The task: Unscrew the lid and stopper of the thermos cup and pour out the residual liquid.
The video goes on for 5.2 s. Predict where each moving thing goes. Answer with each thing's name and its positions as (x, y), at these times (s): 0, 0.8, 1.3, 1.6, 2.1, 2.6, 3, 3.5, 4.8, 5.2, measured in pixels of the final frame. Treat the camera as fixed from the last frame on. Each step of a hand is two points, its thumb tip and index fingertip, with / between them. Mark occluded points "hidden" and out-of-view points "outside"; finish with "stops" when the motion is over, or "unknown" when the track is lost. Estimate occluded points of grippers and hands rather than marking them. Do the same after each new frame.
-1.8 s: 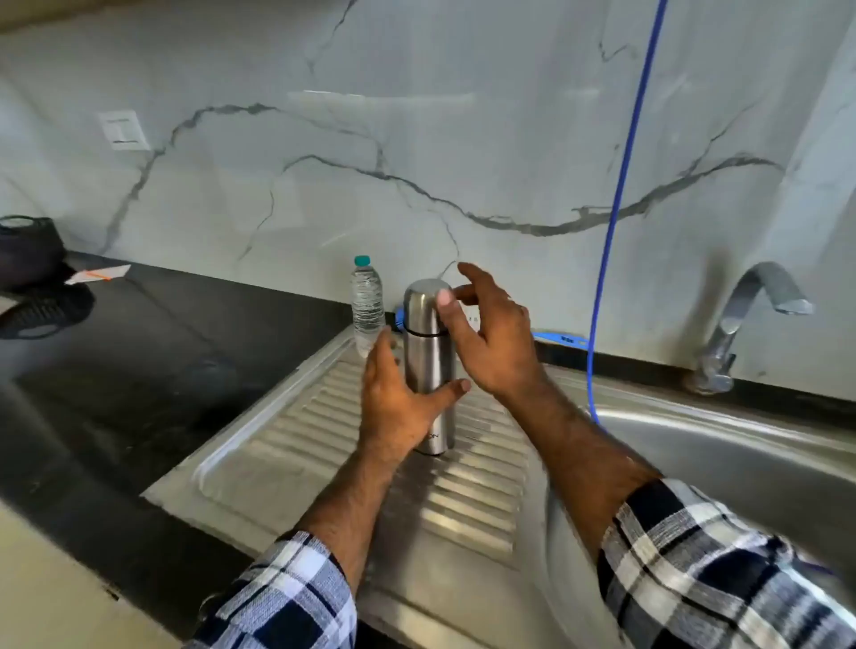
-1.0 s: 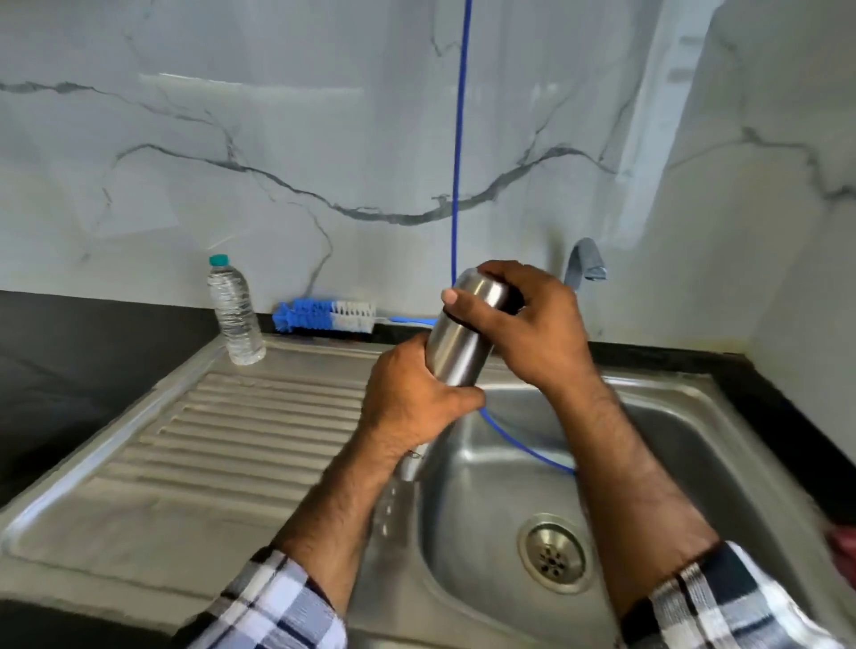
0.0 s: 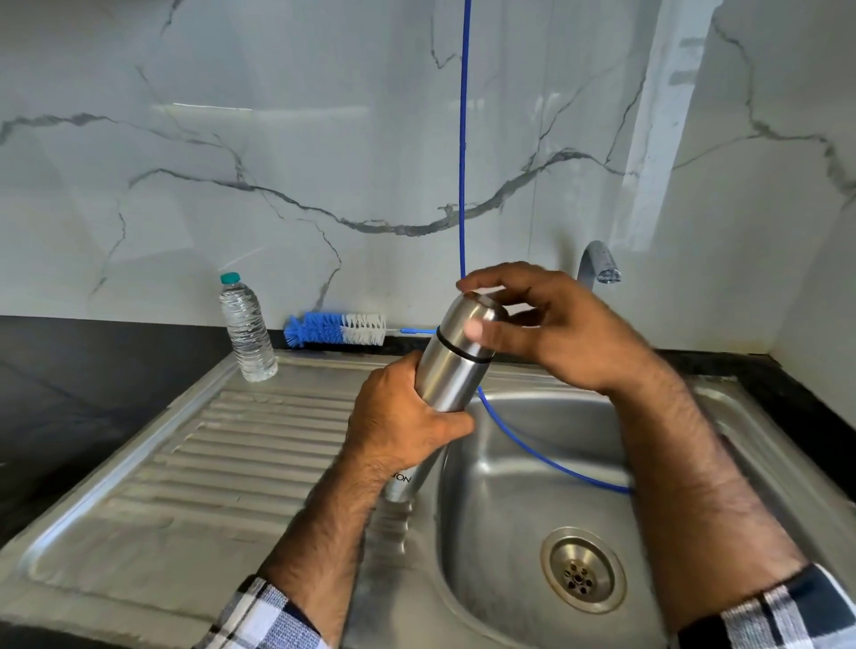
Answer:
stainless steel thermos body: (431, 412) (424, 410) (394, 398) (280, 389) (230, 378) (242, 379) (338, 404) (428, 413) (411, 425) (410, 424)
steel thermos lid: (473, 322) (460, 316) (465, 270) (379, 330) (329, 396) stops
black thermos stopper: hidden hidden (416, 296) (278, 285) (215, 277) (230, 276) (346, 293) (464, 309) (447, 334) (442, 326)
left hand: (472, 421)/(442, 383) (464, 415)/(434, 376) (434, 401)/(404, 370) (319, 379)/(289, 355) (271, 361)/(231, 344) (278, 364)/(242, 342) (378, 395)/(350, 372) (468, 419)/(440, 390) (453, 439)/(424, 398) (449, 437)/(421, 400)
right hand: (468, 324)/(460, 289) (459, 332)/(447, 278) (459, 268)/(473, 242) (365, 335)/(382, 320) (314, 407)/(333, 379) (323, 420)/(342, 374) (410, 300)/(417, 307) (432, 309)/(472, 323) (457, 347)/(423, 313) (424, 342)/(418, 295)

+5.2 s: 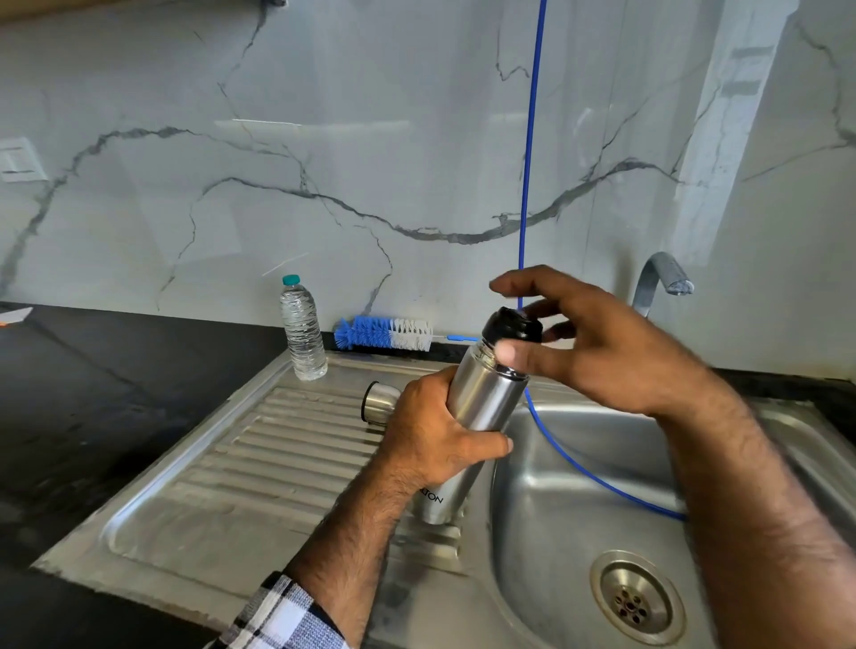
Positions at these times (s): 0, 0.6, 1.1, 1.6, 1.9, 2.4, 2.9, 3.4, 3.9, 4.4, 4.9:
stainless steel thermos body: (469, 428) (412, 398) (261, 370) (254, 365) (262, 370) (480, 399) (652, 410) (708, 521) (707, 559) (726, 562) (734, 557)
black thermos stopper: (512, 331) (508, 299) (359, 429) (354, 435) stops
left hand: (511, 444)/(481, 405) (452, 414)/(427, 379) (303, 368)/(271, 347) (295, 364)/(261, 343) (303, 368)/(269, 344) (528, 407)/(496, 377) (688, 442)/(643, 375) (576, 418)/(562, 414) (584, 424)/(568, 418) (587, 424)/(569, 418) (591, 429)/(575, 422)
right hand: (497, 345)/(489, 299) (511, 319)/(521, 280) (352, 446)/(362, 415) (344, 455)/(360, 415) (383, 411)/(397, 397) (523, 301)/(519, 312) (646, 355)/(650, 336) (634, 475)/(661, 460) (622, 542)/(646, 509) (630, 555)/(652, 522) (637, 564)/(649, 522)

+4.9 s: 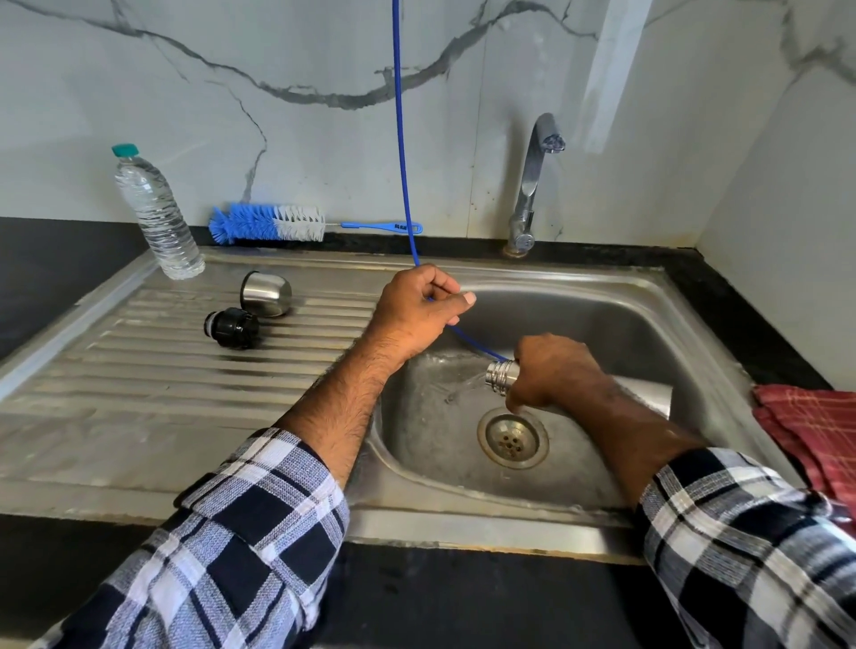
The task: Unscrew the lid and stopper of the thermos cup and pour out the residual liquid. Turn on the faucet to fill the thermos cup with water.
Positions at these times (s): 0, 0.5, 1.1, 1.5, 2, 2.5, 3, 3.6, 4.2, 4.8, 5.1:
stainless steel thermos body: (582, 392) (575, 375) (582, 357) (548, 352) (513, 341) (509, 333) (512, 327) stops
chrome faucet lever: (527, 222) (527, 222) (527, 222) (527, 222) (526, 221) (509, 231) (503, 239) stops
left hand: (470, 296)/(456, 292) (476, 300)/(462, 296) (470, 287)/(459, 283) (499, 239)/(492, 237) (532, 214)/(530, 211) (497, 225)/(503, 224) (492, 237)/(496, 237) stops
right hand: (508, 409)/(522, 376) (509, 394)/(509, 368) (504, 357)/(522, 329) (517, 317)/(534, 301) (489, 315)/(505, 302) (487, 310)/(507, 291) (495, 311)/(514, 286) stops

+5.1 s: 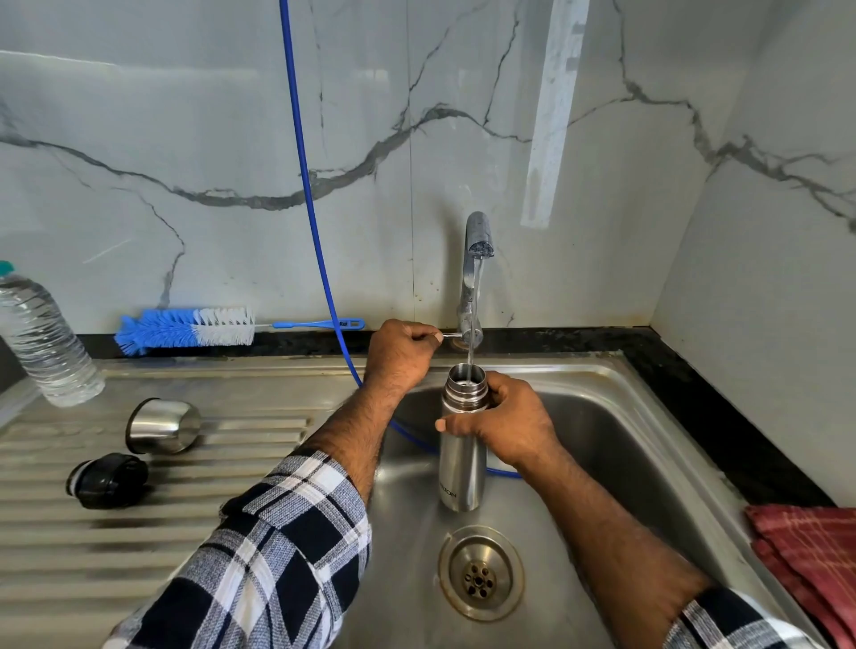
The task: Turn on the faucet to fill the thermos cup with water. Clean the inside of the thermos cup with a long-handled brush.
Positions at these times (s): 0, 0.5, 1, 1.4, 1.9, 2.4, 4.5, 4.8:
stainless steel thermos body: (463, 440) (463, 439) (464, 439) (463, 439) (464, 437) (470, 436) (123, 336) (149, 368)
blue and white bottle brush: (253, 325) (253, 325) (253, 325) (253, 325) (253, 325) (253, 325) (89, 222) (305, 284)
chrome faucet lever: (449, 335) (449, 336) (449, 335) (450, 334) (462, 322) (472, 317) stops
left hand: (438, 335)/(436, 331) (438, 334)/(436, 331) (439, 334)/(436, 330) (440, 334)/(436, 331) (453, 312)/(453, 308) (416, 330)/(423, 338) (181, 379)/(151, 342) (216, 408)/(159, 360)
right hand: (437, 428)/(460, 388) (440, 426)/(461, 386) (439, 426)/(462, 386) (438, 425)/(461, 384) (438, 423)/(460, 384) (446, 412)/(468, 379) (199, 277)/(190, 290) (327, 305)/(309, 324)

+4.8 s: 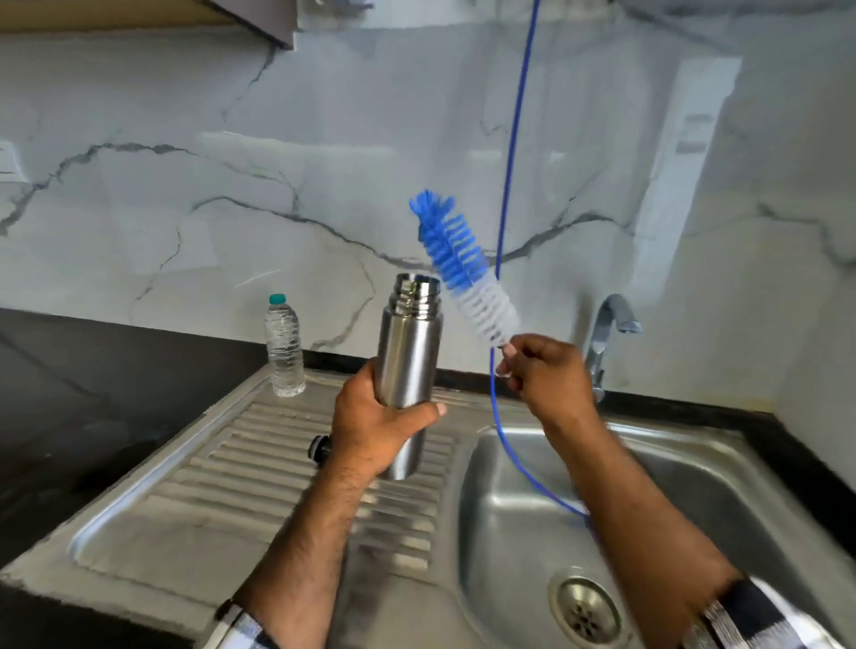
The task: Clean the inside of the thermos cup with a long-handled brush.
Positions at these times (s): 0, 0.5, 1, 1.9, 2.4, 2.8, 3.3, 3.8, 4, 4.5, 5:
stainless steel thermos body: (407, 377) (360, 412) (360, 437) (445, 429) (486, 449) (494, 456) (481, 452) (479, 450) (483, 448) (494, 470) (478, 460)
blue and white bottle brush: (506, 337) (607, 406) (600, 328) (536, 382) (568, 450) (571, 453) (559, 449) (556, 454) (561, 436) (572, 481) (562, 457)
left hand: (446, 410)/(408, 374) (383, 468)/(359, 402) (371, 490)/(356, 417) (459, 485)/(438, 419) (486, 492)/(485, 429) (488, 493)/(492, 432) (482, 496)/(480, 433) (476, 492)/(478, 429) (486, 499)/(478, 433) (486, 508)/(494, 448) (478, 511)/(477, 445)
right hand: (509, 352)/(500, 364) (621, 417)/(609, 407) (634, 331)/(606, 329) (601, 364)/(582, 360) (645, 460)/(645, 461) (641, 454)/(647, 456) (625, 448)/(629, 452) (612, 463)/(621, 458) (642, 430)/(638, 431) (627, 471)/(652, 500) (634, 446)/(657, 465)

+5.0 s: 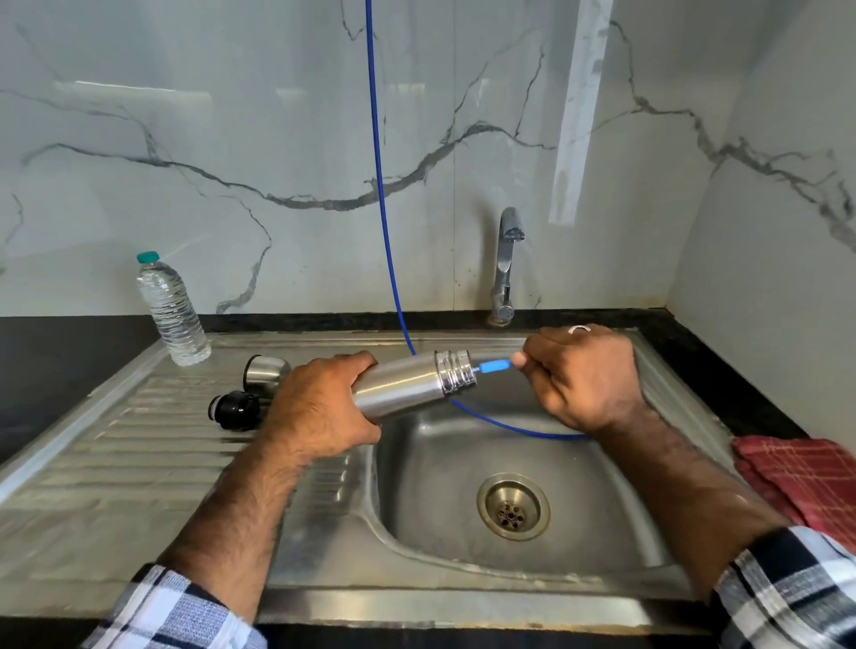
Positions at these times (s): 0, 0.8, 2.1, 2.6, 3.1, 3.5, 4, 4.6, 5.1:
stainless steel thermos body: (379, 389) (386, 392) (383, 393) (393, 393) (389, 388) (402, 391) (403, 386) (383, 379) (385, 370)
blue and white bottle brush: (460, 372) (473, 380) (472, 367) (473, 385) (483, 381) (481, 370) (481, 366) (501, 352) (502, 349)
left hand: (382, 437)/(377, 375) (379, 436)/(380, 375) (382, 442)/(379, 380) (392, 437)/(387, 377) (382, 430)/(387, 363) (404, 437)/(397, 374) (401, 431)/(397, 372) (382, 425)/(376, 364) (379, 409)/(380, 341)
right hand: (519, 348)/(544, 363) (538, 341)/(559, 355) (522, 356)/(534, 353) (518, 370)/(528, 385) (524, 354)/(544, 377) (525, 337)/(562, 363) (528, 335)/(558, 356) (554, 315)/(581, 338) (556, 315)/(575, 336)

